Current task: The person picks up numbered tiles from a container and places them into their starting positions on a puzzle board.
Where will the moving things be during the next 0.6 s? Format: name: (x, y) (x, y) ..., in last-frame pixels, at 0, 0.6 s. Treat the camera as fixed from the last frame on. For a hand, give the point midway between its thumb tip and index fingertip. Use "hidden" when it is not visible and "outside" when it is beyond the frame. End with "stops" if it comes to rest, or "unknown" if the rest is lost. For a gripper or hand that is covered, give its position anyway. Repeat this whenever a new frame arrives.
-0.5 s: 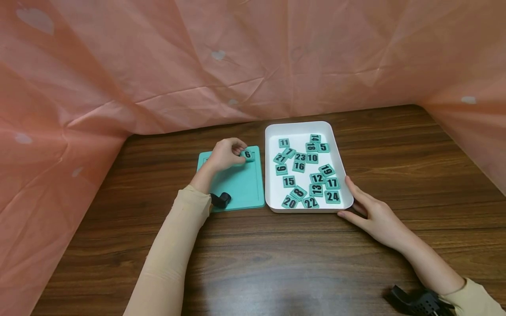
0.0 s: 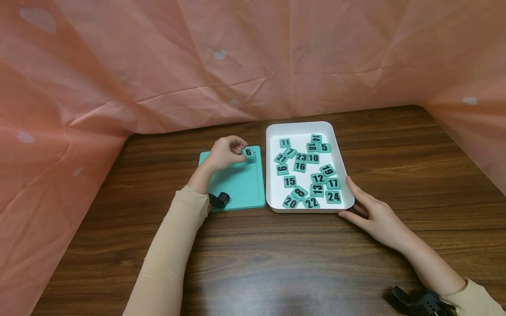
teal number 6 tile: (248, 152) (268, 147)
left hand: (251, 151) (267, 145)

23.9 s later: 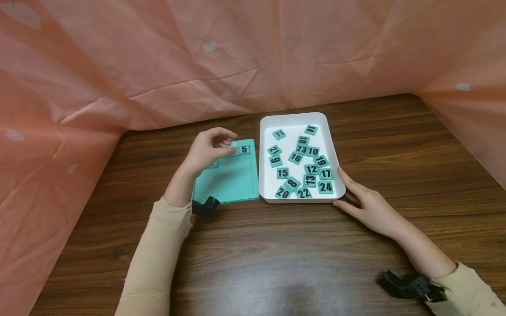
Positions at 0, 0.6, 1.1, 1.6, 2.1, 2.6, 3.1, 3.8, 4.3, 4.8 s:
teal number 8 tile: (293, 183) (293, 183) (293, 183) (292, 183) (293, 184) (293, 182) (293, 179) (256, 154) (227, 157) (224, 161)
left hand: (241, 144) (279, 156) (297, 173) (300, 182) (301, 187) (297, 184) (297, 180) (260, 155) (233, 158) (228, 160)

